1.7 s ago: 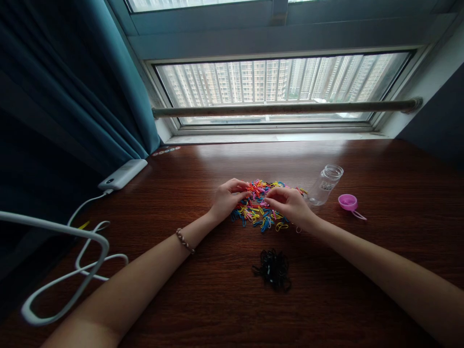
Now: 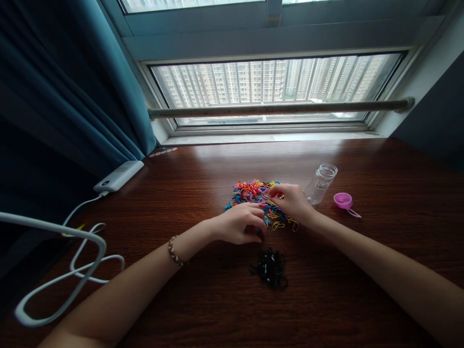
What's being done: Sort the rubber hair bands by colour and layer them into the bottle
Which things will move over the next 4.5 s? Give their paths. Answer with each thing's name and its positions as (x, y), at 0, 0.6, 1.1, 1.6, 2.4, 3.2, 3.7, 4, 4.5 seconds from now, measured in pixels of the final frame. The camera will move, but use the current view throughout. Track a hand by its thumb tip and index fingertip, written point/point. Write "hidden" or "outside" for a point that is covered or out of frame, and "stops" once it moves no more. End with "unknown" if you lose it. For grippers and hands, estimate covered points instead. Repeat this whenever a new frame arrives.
black hair band: (261, 237) (271, 251) hidden hidden hidden hidden hidden hidden hidden
black hair band: hidden hidden hidden hidden hidden (268, 191) (258, 255) stops
left hand: (264, 243)/(267, 241) (269, 250)/(273, 253) (276, 279)/(284, 263) (239, 195)/(242, 192) (244, 198)/(245, 198) (244, 192)/(245, 191) (244, 192)/(245, 190) (260, 216)/(263, 216) (250, 199)/(253, 198)
right hand: (272, 197)/(268, 197) (273, 198)/(270, 201) (270, 202)/(270, 206) (271, 198)/(265, 194) (268, 191)/(268, 192) (267, 190)/(265, 192) (256, 249)/(259, 249) (275, 190)/(272, 189) (273, 188)/(267, 183)

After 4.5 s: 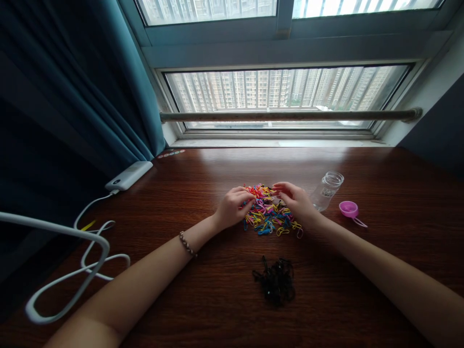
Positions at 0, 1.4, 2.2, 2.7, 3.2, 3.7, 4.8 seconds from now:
left hand: (255, 204)/(258, 203) (255, 203)/(260, 196) (253, 201)/(259, 197) (246, 194)/(247, 192) (245, 191)/(246, 190) (247, 193)/(249, 191) (250, 198)/(254, 197)
right hand: (278, 193)/(272, 188) (281, 198)/(276, 197) (282, 200)/(278, 196) (278, 197)/(277, 199) (274, 196)/(274, 202) stops

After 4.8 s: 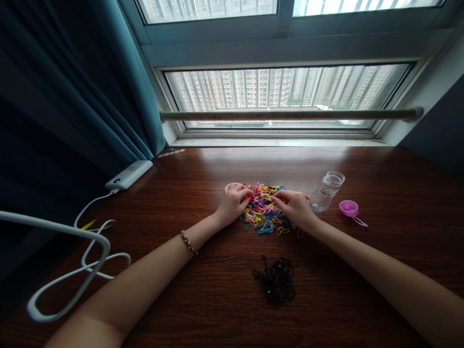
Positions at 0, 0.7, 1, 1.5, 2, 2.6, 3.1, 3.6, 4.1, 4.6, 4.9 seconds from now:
black hair band: hidden hidden hidden hidden (271, 199) (269, 205) (263, 237) hidden hidden hidden hidden
left hand: (251, 197)/(254, 196) (251, 197)/(250, 195) (252, 197)/(250, 195) (252, 197)/(251, 198) (251, 196)/(249, 196) (249, 194)/(252, 193) (250, 196)/(251, 192) (252, 196)/(254, 194) (275, 252)/(278, 253) (256, 207)/(262, 198) (249, 198)/(252, 192)
right hand: (273, 198)/(273, 204) (273, 198)/(272, 204) (273, 199)/(272, 204) (272, 199)/(273, 204) (272, 198)/(273, 204) (269, 207)/(267, 207) (267, 236)/(263, 236) (270, 218)/(267, 221) (272, 211)/(268, 198) (287, 194)/(279, 193) (280, 203)/(275, 200)

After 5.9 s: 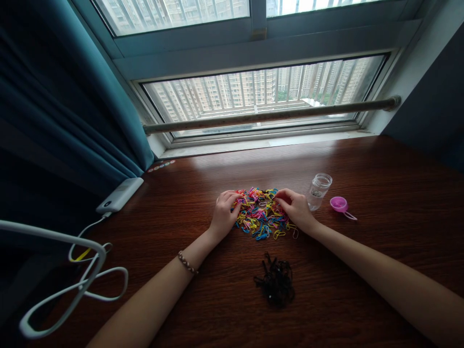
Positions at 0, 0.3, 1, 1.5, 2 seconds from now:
left hand: (241, 203)/(244, 199) (243, 206)/(245, 202) (242, 209)/(246, 209) (246, 209)/(246, 210) (240, 201)/(240, 203)

